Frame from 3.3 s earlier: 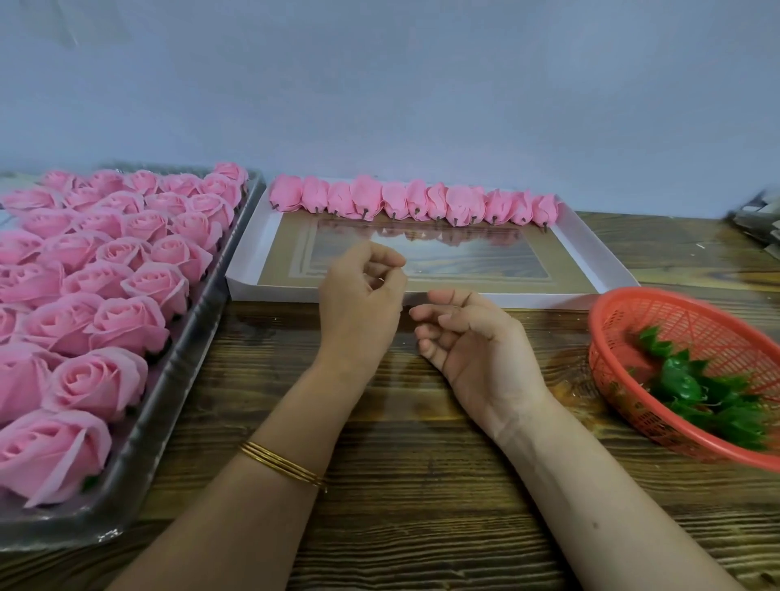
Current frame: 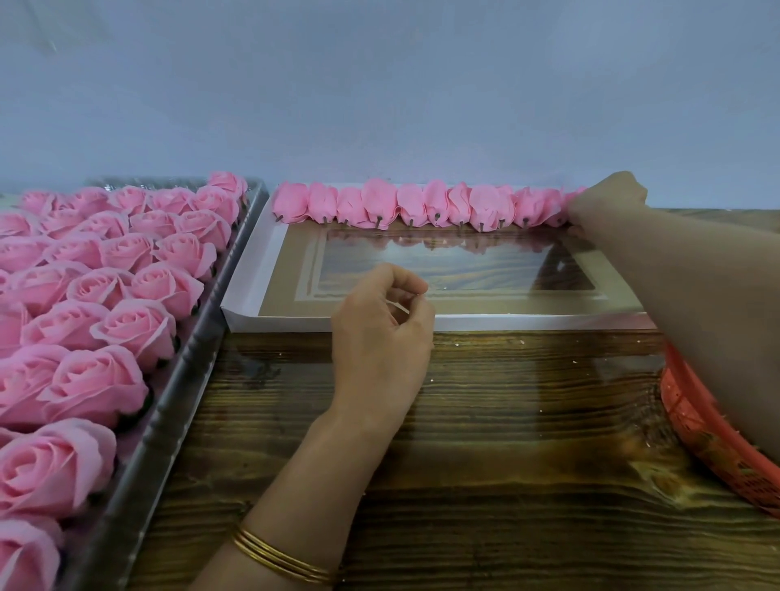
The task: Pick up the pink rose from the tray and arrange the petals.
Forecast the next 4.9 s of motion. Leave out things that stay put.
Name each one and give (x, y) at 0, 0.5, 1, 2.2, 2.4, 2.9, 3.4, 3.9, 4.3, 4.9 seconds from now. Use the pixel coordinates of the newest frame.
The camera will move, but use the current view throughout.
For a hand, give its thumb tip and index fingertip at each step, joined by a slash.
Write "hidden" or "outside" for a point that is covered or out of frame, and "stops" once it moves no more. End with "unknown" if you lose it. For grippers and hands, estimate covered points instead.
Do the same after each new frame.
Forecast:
pink rose bud: hidden hidden (606, 191) (448, 278) (442, 293) (450, 308) (455, 316) (459, 337) (448, 316) (440, 309)
left hand: (423, 298)/(432, 291) (424, 296)/(433, 291) (419, 295)/(430, 292) (500, 281)/(508, 302) (519, 299)/(504, 314) (513, 317)/(503, 315) (507, 328)/(482, 338) (491, 354)/(483, 367) (499, 315)/(477, 336) (496, 311)/(489, 318)

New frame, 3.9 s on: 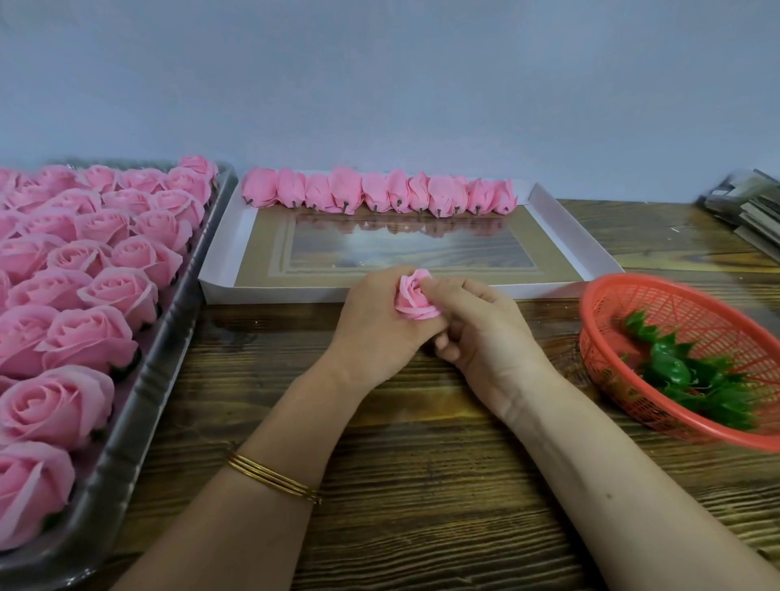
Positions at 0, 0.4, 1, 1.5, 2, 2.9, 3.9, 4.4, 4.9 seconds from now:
pink rose bud: (414, 295) (405, 279) (399, 273) (396, 273) (399, 275) (400, 277) (412, 292) (413, 298) (393, 275)
left hand: (442, 314)/(435, 321) (448, 279)/(430, 296) (445, 275)/(440, 282) (441, 267)/(434, 291) (454, 287)/(456, 298) (450, 282)/(448, 303) (453, 300)/(442, 305) (452, 308)/(431, 308) (434, 265)/(415, 294)
right hand: (414, 284)/(412, 291) (440, 296)/(420, 284) (391, 327)/(396, 292) (392, 331)/(398, 305) (399, 333)/(392, 293) (392, 335)/(391, 295) (422, 282)/(418, 285) (420, 293)/(409, 286) (438, 284)/(421, 281)

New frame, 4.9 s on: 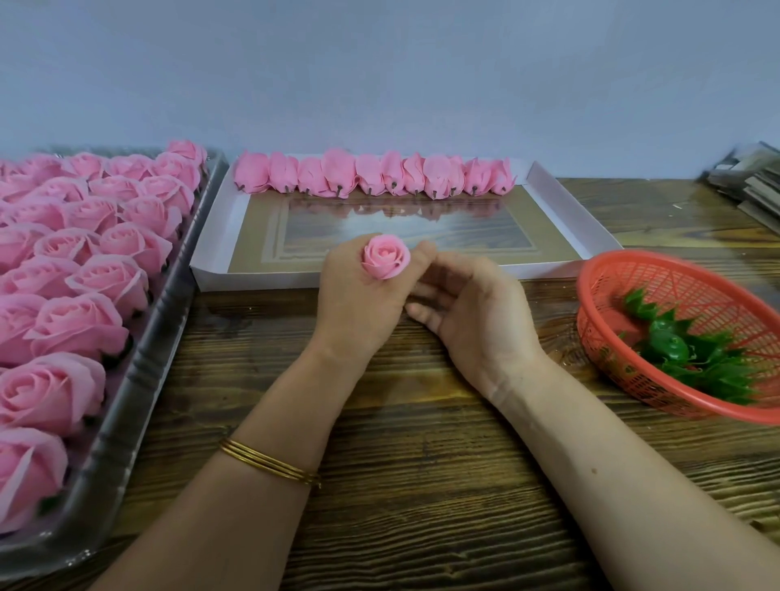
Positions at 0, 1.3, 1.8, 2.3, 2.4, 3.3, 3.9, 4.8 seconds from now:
pink rose bud: (385, 257) (392, 255) (385, 255) (393, 258) (393, 258) (388, 255) (390, 255) (402, 269)
left hand: (428, 246)/(408, 275) (434, 251)/(433, 270) (434, 245)/(428, 267) (436, 259)/(438, 274) (438, 260)/(431, 282) (432, 259)/(435, 271) (439, 261)/(436, 277) (442, 272)/(430, 262)
right hand: (432, 265)/(414, 262) (382, 311)/(391, 270) (386, 313)/(387, 287) (386, 313)/(384, 281) (383, 315)/(379, 288) (382, 316)/(387, 277) (386, 314)/(383, 285) (438, 260)/(402, 262)

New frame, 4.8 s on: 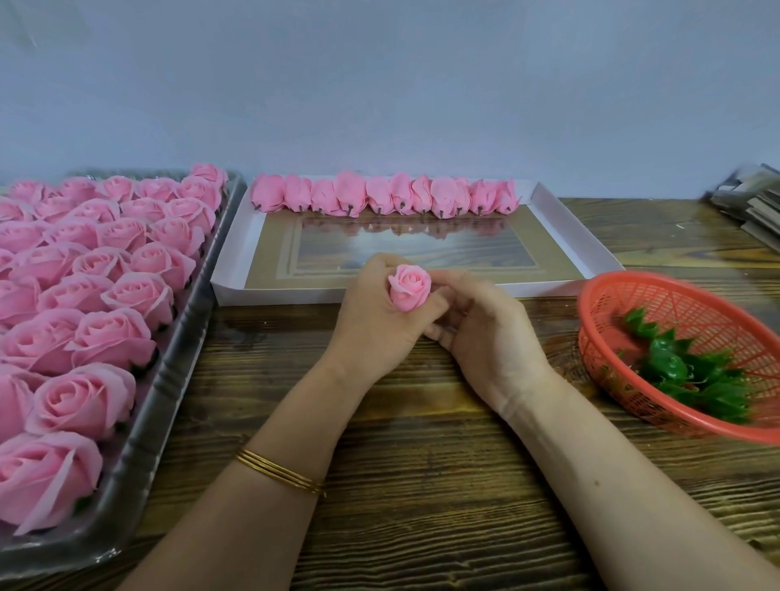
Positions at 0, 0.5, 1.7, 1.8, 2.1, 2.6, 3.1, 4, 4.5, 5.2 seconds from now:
pink rose bud: (409, 288) (414, 299) (414, 303) (415, 303) (393, 279) (394, 274) (397, 276) (399, 275) (401, 277) (417, 295)
left hand: (448, 291)/(436, 282) (451, 307)/(439, 312) (455, 295)/(450, 316) (455, 294)/(470, 313) (437, 263)/(414, 288) (445, 263)/(445, 293) (452, 269)/(442, 290) (449, 274)/(440, 296) (455, 284)/(454, 292) (452, 298)/(442, 303)
right hand: (444, 281)/(410, 281) (418, 291)/(412, 291) (413, 303)/(410, 291) (413, 303)/(409, 291) (430, 296)/(414, 293) (393, 327)/(405, 299) (402, 325)/(395, 308) (402, 328)/(393, 311) (398, 330)/(398, 297) (421, 282)/(426, 289)

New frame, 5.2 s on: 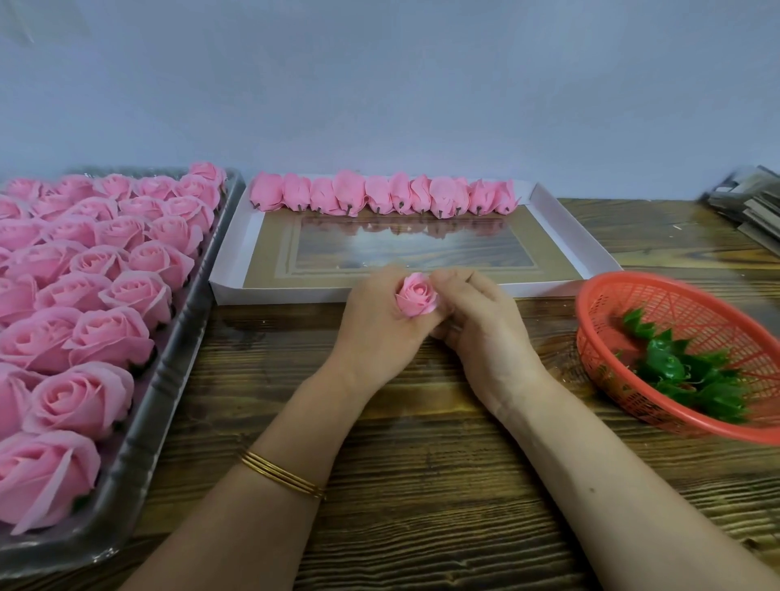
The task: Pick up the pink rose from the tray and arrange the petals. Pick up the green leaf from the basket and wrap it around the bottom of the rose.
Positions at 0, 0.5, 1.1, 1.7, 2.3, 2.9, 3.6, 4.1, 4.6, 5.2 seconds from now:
pink rose bud: (416, 295) (413, 299) (399, 276) (404, 280) (404, 279) (393, 273) (394, 273) (394, 274) (391, 273) (381, 268)
left hand: (451, 298)/(441, 302) (448, 300)/(462, 291) (440, 267)/(422, 293) (450, 280)/(450, 293) (452, 275)/(447, 305) (436, 259)/(426, 296) (434, 259)/(422, 294) (434, 260)/(423, 293) (433, 259)/(424, 290) (426, 249)/(432, 286)
right hand: (420, 282)/(425, 289) (418, 291)/(412, 294) (394, 337)/(403, 294) (398, 332)/(398, 283) (413, 339)/(403, 306) (507, 254)/(508, 246) (632, 286)/(637, 281) (617, 326)/(624, 323) (635, 319)/(629, 319) (576, 245)/(582, 233)

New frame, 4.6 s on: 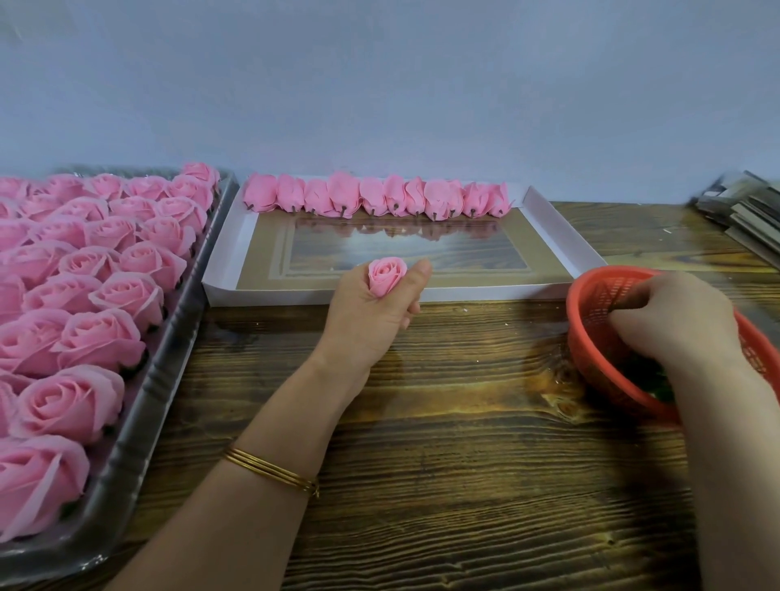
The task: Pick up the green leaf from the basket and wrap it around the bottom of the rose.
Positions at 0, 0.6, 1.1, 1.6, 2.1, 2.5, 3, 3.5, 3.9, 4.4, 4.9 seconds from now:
green leaf calyx: hidden (573, 240) (452, 302) (417, 328) (416, 322) (415, 318) (415, 318) (412, 312) stops
left hand: (428, 262)/(418, 292) (421, 251)/(426, 289) (405, 239)/(415, 281) (408, 240)/(420, 286) (431, 248)/(430, 297) (430, 252)/(430, 297) (429, 255)/(426, 296) (410, 245)/(422, 287) (408, 244)/(425, 286) (410, 244)/(433, 282) (414, 245)/(437, 284)
right hand: (626, 321)/(621, 321) (568, 248)/(574, 237) (433, 322)/(445, 279) (403, 349)/(418, 295) (396, 342)/(413, 281) (397, 342)/(415, 290) (398, 341)/(414, 292) (421, 326)/(406, 294) (417, 324)/(408, 298) (413, 328)/(411, 298) (411, 327)/(404, 305)

